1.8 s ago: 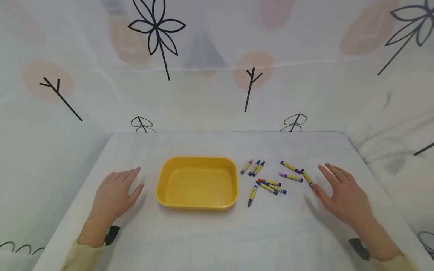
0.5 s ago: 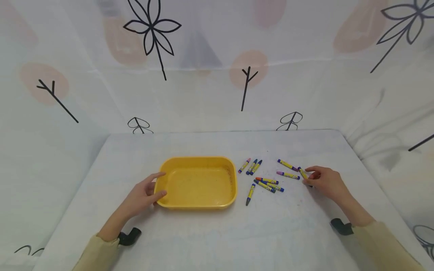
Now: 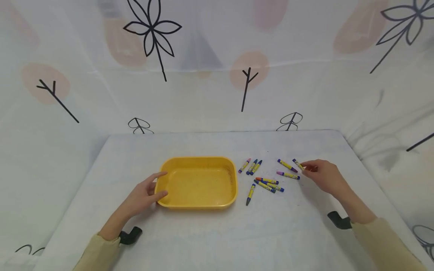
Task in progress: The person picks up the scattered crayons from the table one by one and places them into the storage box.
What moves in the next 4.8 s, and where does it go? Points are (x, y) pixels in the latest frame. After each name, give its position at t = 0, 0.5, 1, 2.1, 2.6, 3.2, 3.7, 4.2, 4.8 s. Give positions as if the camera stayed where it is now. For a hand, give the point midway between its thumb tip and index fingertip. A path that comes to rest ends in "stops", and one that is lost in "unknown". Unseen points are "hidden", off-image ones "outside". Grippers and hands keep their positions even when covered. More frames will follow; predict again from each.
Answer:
dark purple crayon: (300, 166) (250, 154) (199, 161) (188, 178) stops
magenta crayon: (288, 166) (288, 166) (288, 166) (288, 166) (288, 166) (288, 166) (285, 164) (286, 165) (257, 156)
right hand: (309, 171) (258, 157) (207, 163) (194, 177) (201, 159) (268, 150) (288, 166) (293, 166) (264, 157)

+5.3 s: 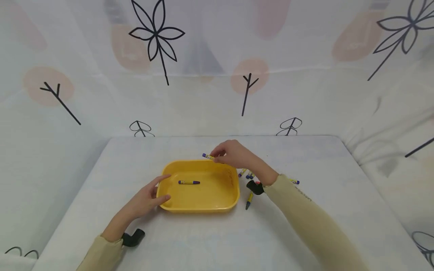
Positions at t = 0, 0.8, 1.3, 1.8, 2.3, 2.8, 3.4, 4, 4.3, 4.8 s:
magenta crayon: (212, 158) (189, 177) stops
light purple crayon: (294, 181) (294, 181) (294, 181) (294, 181) (294, 181) (288, 179) (287, 180) (246, 162) (219, 158) (187, 169)
right hand: (218, 160) (195, 177) (196, 176) (222, 153) (278, 161) (294, 182) (294, 182) (253, 165) (227, 160) (194, 169)

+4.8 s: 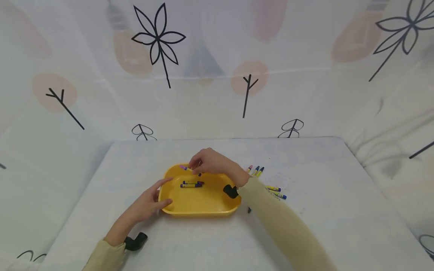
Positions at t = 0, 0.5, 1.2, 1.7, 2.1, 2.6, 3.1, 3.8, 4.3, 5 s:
dark navy crayon: (259, 173) (259, 173) (259, 173) (259, 173) (261, 174) (263, 176) (243, 163) (190, 164) (193, 190) (195, 189)
right hand: (197, 172) (199, 177) (211, 162) (264, 166) (267, 176) (268, 177) (250, 166) (197, 168) (200, 191) (203, 175)

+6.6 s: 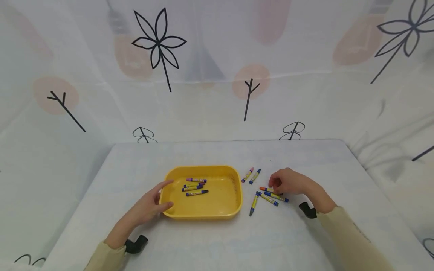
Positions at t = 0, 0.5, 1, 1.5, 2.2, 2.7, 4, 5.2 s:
red-orange crayon: (271, 190) (263, 178) (221, 170) (191, 183) (197, 196) (201, 214) stops
royal blue crayon: (277, 197) (277, 197) (277, 197) (277, 197) (277, 197) (277, 197) (275, 197) (198, 174)
right hand: (279, 192) (271, 180) (229, 171) (198, 184) (204, 196) (206, 184) (285, 201) (206, 177)

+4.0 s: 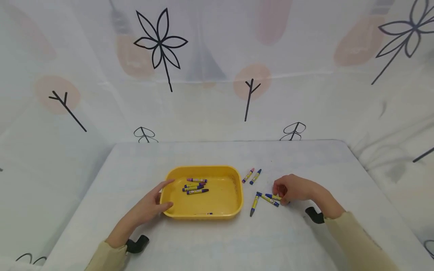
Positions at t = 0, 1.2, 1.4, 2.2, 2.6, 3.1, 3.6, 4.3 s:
royal blue crayon: (276, 197) (198, 174) (191, 180) (200, 200) stops
blue crayon: (256, 176) (256, 176) (256, 176) (256, 176) (256, 176) (256, 176) (258, 178) (249, 165)
right hand: (285, 201) (206, 177) (200, 182) (205, 191) (226, 159) (264, 167) (265, 177) (258, 168)

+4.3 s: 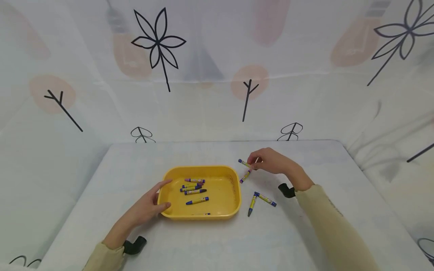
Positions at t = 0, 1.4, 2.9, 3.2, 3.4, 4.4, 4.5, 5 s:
blue crayon: (247, 165) (201, 188) (200, 194) stops
pink crayon: (245, 176) (245, 176) (245, 176) (245, 176) (248, 175) (236, 162) (231, 160) (204, 163)
right hand: (255, 168) (205, 187) (240, 161) (249, 173) (253, 177) (242, 163) (238, 162) (210, 164)

